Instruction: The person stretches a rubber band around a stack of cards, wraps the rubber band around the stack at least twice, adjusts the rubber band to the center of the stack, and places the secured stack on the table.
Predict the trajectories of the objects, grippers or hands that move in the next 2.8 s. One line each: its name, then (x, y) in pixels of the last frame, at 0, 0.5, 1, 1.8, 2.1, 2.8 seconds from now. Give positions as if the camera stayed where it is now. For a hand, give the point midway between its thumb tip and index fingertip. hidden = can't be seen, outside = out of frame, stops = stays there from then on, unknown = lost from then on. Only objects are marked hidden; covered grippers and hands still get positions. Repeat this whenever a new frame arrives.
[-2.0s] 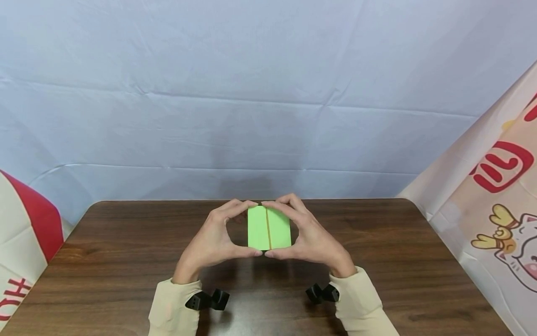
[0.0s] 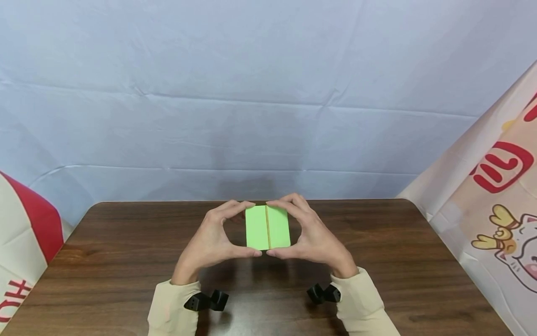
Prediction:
green card stack with rubber band: (268, 228) (267, 228) (267, 229) (264, 228) (262, 231) (255, 241)
left hand: (265, 229) (264, 229) (264, 230) (261, 230) (260, 232) (255, 241)
right hand: (274, 229) (273, 229) (275, 229) (276, 229) (276, 232) (268, 241)

